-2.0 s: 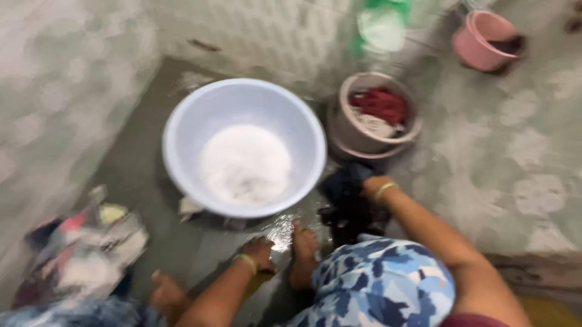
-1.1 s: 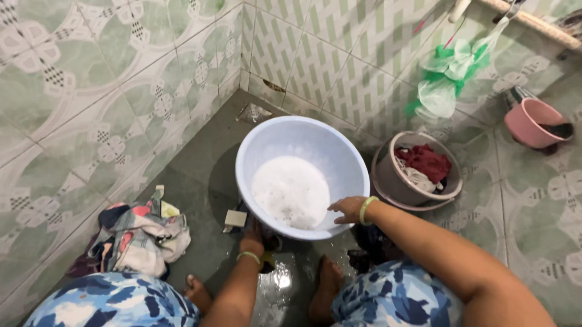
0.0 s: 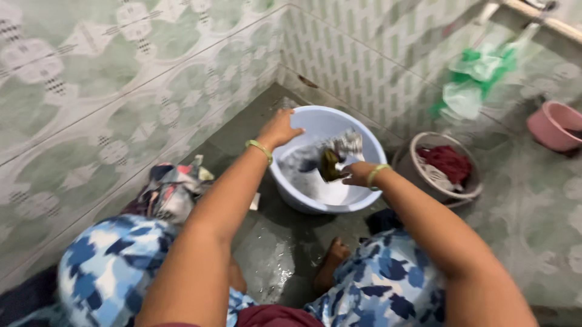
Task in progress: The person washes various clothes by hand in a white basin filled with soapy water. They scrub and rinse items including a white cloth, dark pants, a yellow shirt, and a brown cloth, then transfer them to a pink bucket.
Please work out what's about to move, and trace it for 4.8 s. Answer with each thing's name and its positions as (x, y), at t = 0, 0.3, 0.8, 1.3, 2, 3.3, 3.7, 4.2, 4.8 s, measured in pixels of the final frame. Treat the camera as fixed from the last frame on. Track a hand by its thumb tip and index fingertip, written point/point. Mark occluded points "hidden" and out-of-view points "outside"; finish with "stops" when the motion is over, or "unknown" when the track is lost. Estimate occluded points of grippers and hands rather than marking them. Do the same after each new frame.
grey striped and olive clothes bunch: (323, 158) (313, 175) (313, 175) (313, 175) (313, 175) hidden hidden hidden hidden
grey, pink and white clothes bundle: (173, 191) (173, 191) (174, 191) (202, 158) (314, 157) (304, 179) stops
navy and light blue cloth bunch: (32, 295) (32, 295) (32, 295) hidden hidden (37, 293) (50, 242) (195, 108) (319, 166)
left hand: (300, 132)/(288, 112) (206, 164)/(178, 158) (195, 187)/(157, 188) (211, 158)/(200, 158) (318, 151)/(304, 138) (51, 307)/(30, 291) (74, 245)/(51, 230) (200, 123)/(194, 88) (308, 214)/(300, 205)
right hand: (344, 183)/(343, 173) (346, 183)/(344, 172) (354, 192)/(352, 185) (349, 191)/(347, 182) (347, 188)/(348, 178) unknown

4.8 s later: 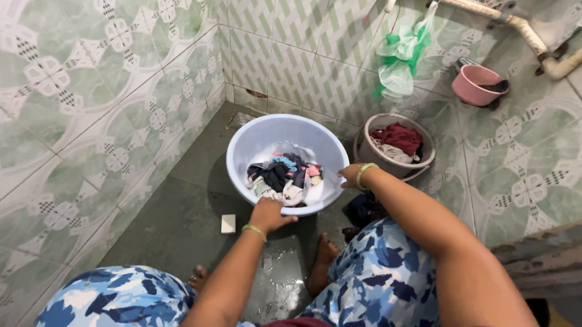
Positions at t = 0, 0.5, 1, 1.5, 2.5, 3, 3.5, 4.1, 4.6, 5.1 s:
pale blue-white plastic basin: (287, 164) (277, 187) (274, 200) stops
grey, pink and white clothes bundle: (286, 186) (286, 186) (271, 223) (270, 219) (274, 222) (273, 207) (266, 214) (271, 218) (269, 211) (271, 217)
navy and light blue cloth bunch: (283, 167) (283, 167) (271, 173) (271, 161) (253, 172) hidden hidden hidden hidden hidden
left hand: (289, 219)/(280, 212) (287, 240)/(269, 238) (267, 197)/(261, 205) (264, 189)/(265, 199) (262, 197)/(243, 205) (268, 188)/(267, 191) (257, 187)/(249, 189) (254, 182)/(253, 181) stops
right hand: (343, 188)/(339, 175) (302, 173)/(299, 163) (285, 191)/(299, 196) (281, 188)/(282, 195) (289, 204)/(300, 213) (269, 161)/(268, 169) (269, 213)/(274, 187) (263, 222)/(260, 208) (272, 205)/(276, 194) (265, 219)/(261, 211)

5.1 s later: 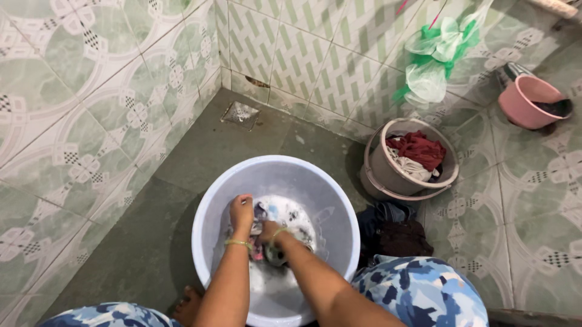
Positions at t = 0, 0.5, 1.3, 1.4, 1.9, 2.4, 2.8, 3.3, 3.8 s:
grey, pink and white clothes bundle: (266, 238) (271, 234) (272, 244) (276, 242) (278, 238) (259, 230) (274, 225) (267, 229) (261, 227)
navy and light blue cloth bunch: hidden hidden hidden hidden hidden hidden (278, 218) (271, 235) (263, 240)
left hand: (250, 196)/(249, 195) (251, 194)/(251, 193) (247, 186)/(247, 184) (248, 187)/(248, 186) (259, 207)/(248, 209) (250, 205)/(249, 204) (276, 223)/(275, 213) (267, 216)/(238, 214) (264, 208)/(263, 211)
right hand: (259, 239)/(255, 227) (271, 227)/(276, 203) (271, 235)/(265, 220) (289, 231)/(286, 212) (276, 233)/(303, 210) (270, 226)/(262, 217) (288, 206)/(291, 198) (272, 220)/(302, 207) (274, 211)/(275, 212)

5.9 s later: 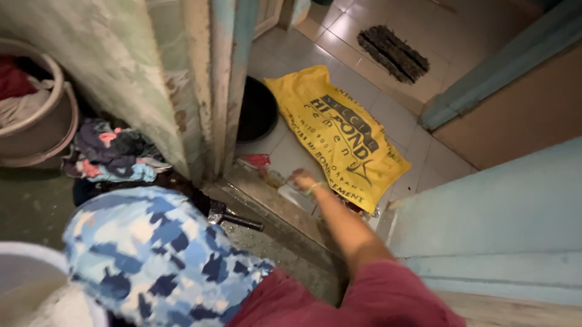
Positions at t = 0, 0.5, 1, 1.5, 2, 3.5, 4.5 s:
white cloth with pink patch: (284, 184) (272, 183) (319, 212) (33, 245) outside outside outside
olive-brown cloth with black trim: hidden (342, 219) (330, 226) outside outside outside outside
right hand: (285, 174)/(288, 170) (282, 181)/(289, 176) (330, 194)/(334, 193) (25, 196)/outside outside outside outside

